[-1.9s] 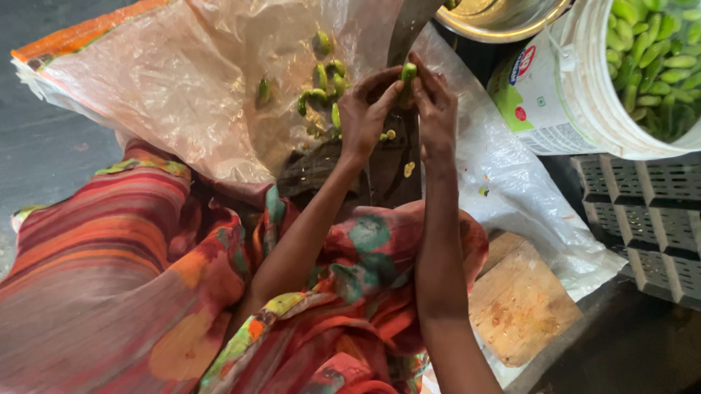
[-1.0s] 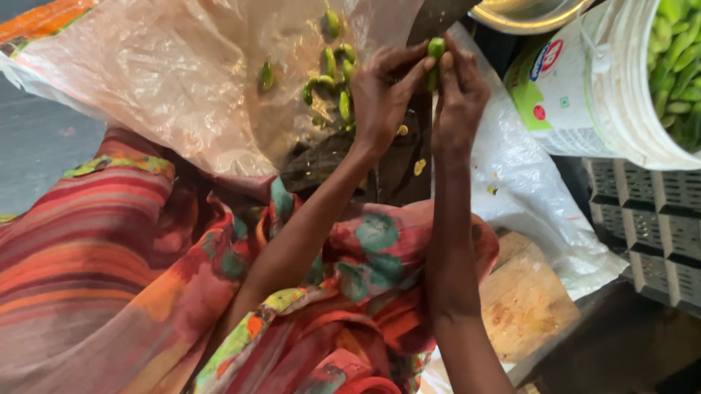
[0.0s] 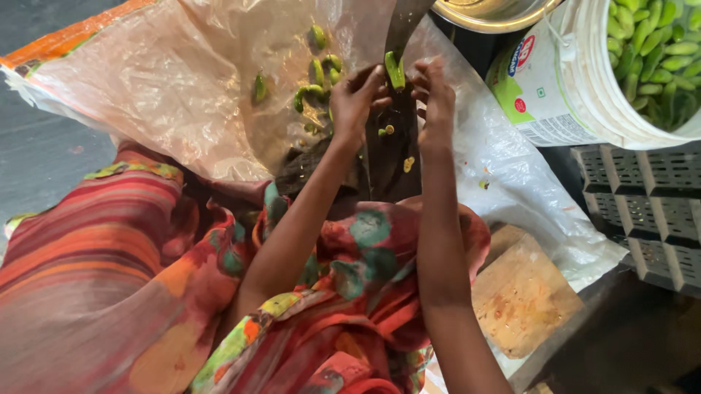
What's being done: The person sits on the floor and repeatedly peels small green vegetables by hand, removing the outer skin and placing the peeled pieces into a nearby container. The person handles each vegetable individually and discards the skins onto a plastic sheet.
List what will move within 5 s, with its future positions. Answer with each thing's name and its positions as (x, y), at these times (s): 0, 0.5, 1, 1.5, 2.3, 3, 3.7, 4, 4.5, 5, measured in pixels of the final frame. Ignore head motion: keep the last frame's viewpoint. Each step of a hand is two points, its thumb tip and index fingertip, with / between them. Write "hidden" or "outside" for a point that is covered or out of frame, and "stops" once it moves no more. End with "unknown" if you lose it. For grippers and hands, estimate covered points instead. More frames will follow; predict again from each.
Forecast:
small green gourd: (394, 71) (393, 55) (398, 67) (394, 60) (389, 78) (395, 72) (398, 80) (407, 64) (407, 46) (391, 76)
left hand: (381, 67)/(385, 62) (383, 57)/(385, 52) (395, 75)/(396, 63) (395, 61)/(392, 49) (377, 66)/(379, 69) (378, 74)/(376, 73) (363, 81)/(387, 75) (394, 69)/(394, 57) (395, 50)/(395, 41) (382, 77)/(384, 75)
right hand: (432, 64)/(417, 66) (406, 54)/(394, 55) (406, 80)/(411, 58) (408, 64)/(408, 48) (402, 56)/(395, 53) (405, 71)/(406, 63) (390, 85)/(400, 76) (411, 67)/(414, 52) (420, 48)/(419, 35) (400, 66)/(394, 73)

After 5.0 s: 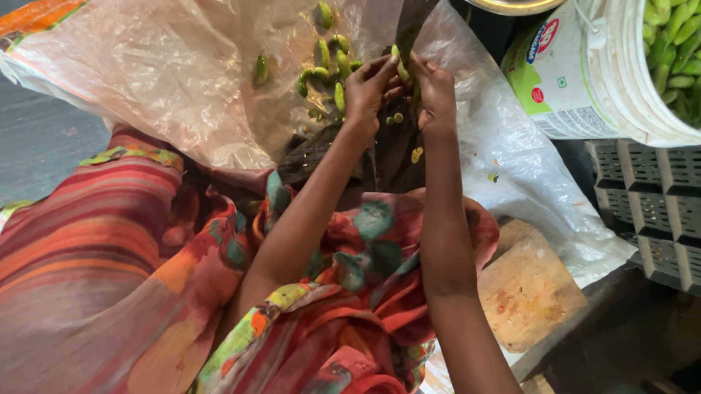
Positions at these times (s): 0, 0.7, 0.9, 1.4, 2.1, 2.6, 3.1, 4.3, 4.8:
small green gourd: (400, 63) (432, 115) (453, 106) (461, 100) hidden hidden hidden hidden hidden
dark cloth rag: (313, 155) (313, 155) (313, 155) (326, 149) (323, 163) (298, 144) (298, 151) (274, 172) (275, 174)
curved cutting blade on a dark base: (402, 63) (402, 63) (402, 63) (402, 63) (402, 63) (402, 63) (402, 63) (410, 100) (404, 87)
left hand: (391, 64)/(392, 61) (414, 106)/(413, 98) (337, 82)/(339, 76) (368, 150)/(368, 144) (369, 164)/(362, 151) (316, 137)/(310, 128) (318, 136)/(305, 118) (303, 121)/(293, 122) (297, 118)/(292, 121)
right hand: (412, 54)/(404, 60) (445, 103)/(431, 103) (474, 94)/(457, 95) (477, 77)/(465, 86) (425, 96)/(429, 85) (367, 163)/(368, 164) (384, 161)/(389, 138) (432, 106)/(437, 122) (432, 111)/(441, 94)

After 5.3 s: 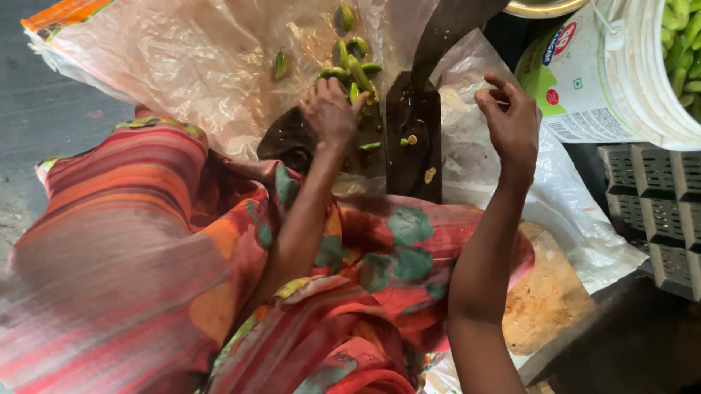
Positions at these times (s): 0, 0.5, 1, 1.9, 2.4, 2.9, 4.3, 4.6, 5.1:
small green gourd: (355, 94) (369, 100) (453, 84) (439, 94) (440, 80) (433, 101) (457, 58) (440, 71) (432, 75)
left hand: (366, 98)/(337, 90) (362, 101)/(358, 99) (418, 79)/(421, 75) (413, 86)/(413, 80) (402, 80)/(406, 65) (414, 86)/(420, 78) (428, 65)/(431, 52) (408, 82)/(408, 77) (420, 83)/(419, 70)
right hand: (478, 95)/(487, 78) (460, 105)/(459, 90) (457, 83)/(476, 72) (433, 90)/(440, 82) (434, 76)/(442, 73) (429, 102)/(435, 90) (456, 64)/(465, 53) (434, 64)/(444, 63) (430, 83)/(432, 67)

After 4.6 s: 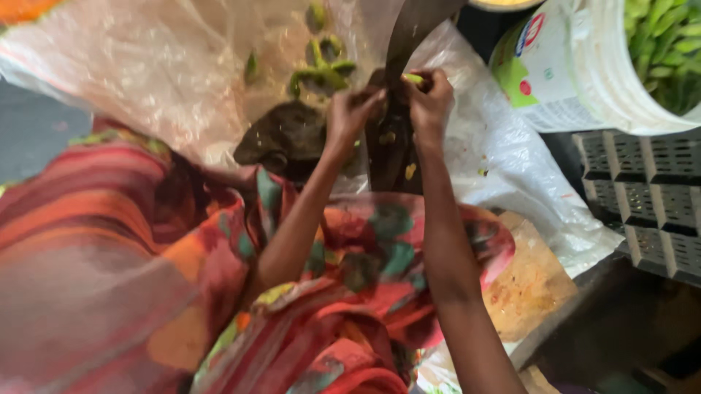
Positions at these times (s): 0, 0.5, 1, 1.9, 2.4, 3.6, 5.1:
small green gourd: (413, 79) (405, 84) (409, 77) (415, 69) (408, 66) (389, 83) (401, 69)
left hand: (383, 91)/(383, 85) (393, 93)/(392, 80) (400, 81)/(398, 65) (406, 79)/(401, 50) (400, 68)/(397, 49) (382, 68)/(383, 70) (404, 74)/(405, 63)
right hand: (408, 72)/(417, 70) (404, 92)/(405, 76) (414, 80)/(413, 64) (417, 76)/(422, 54) (422, 63)/(419, 49) (401, 61)/(391, 69) (405, 88)/(416, 55)

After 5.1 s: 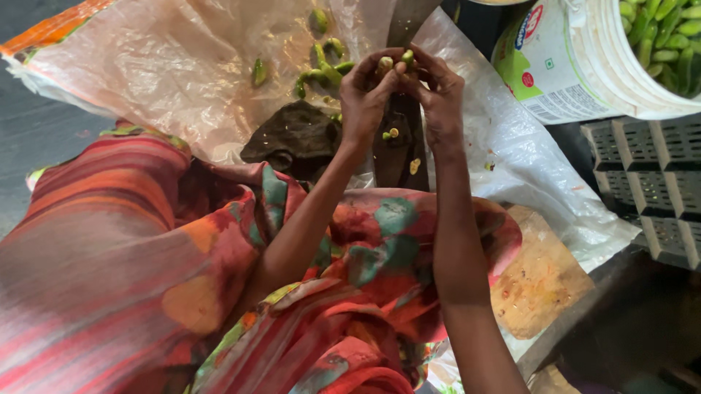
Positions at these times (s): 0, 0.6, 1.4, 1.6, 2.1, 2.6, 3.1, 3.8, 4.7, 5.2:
small green gourd: (396, 62) (395, 45) (400, 94) (412, 83) (408, 64) (412, 55) (394, 88) hidden hidden hidden
small green gourd: (332, 76) (332, 76) (332, 76) (332, 76) (332, 76) (332, 76) (332, 76) (332, 76) (353, 99) (451, 87)
left hand: (399, 67)/(399, 56) (396, 45)/(398, 34) (367, 71)/(390, 73) (354, 69)/(388, 67) (394, 68)/(395, 51) (399, 53)/(398, 38) (383, 84)/(384, 79) (337, 92)/(334, 80) (338, 91)/(336, 84) (387, 76)/(387, 66)
right hand: (402, 81)/(411, 47) (418, 50)/(418, 31) (428, 73)/(421, 70) (410, 77)/(421, 68) (411, 71)/(417, 51) (423, 49)/(421, 35) (407, 76)/(401, 76) outside (425, 104)/(426, 91) (435, 95)/(443, 73)

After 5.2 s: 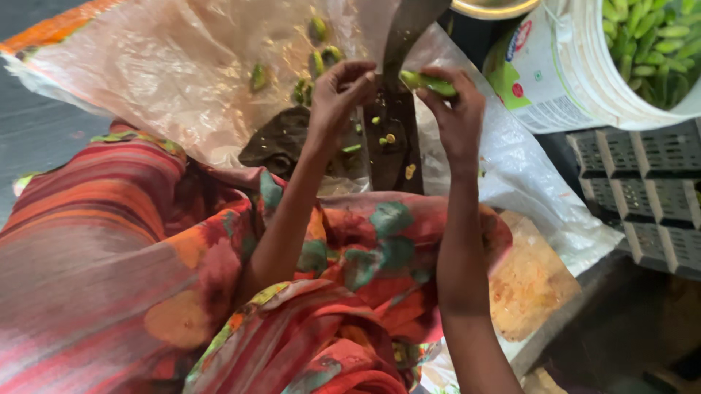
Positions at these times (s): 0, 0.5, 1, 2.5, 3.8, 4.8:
small green gourd: (429, 83) (414, 50) (401, 42) (403, 49) (387, 68) (384, 68)
left hand: (372, 77)/(373, 68) (394, 63)/(396, 55) (391, 56)/(391, 49) (389, 66)/(390, 55) (392, 86)/(389, 66) (386, 75)/(382, 64)
right hand: (419, 95)/(426, 75) (417, 70)/(423, 44) (409, 61)/(414, 44) (413, 70)/(441, 47) (407, 83)/(408, 64) (400, 73)/(399, 60)

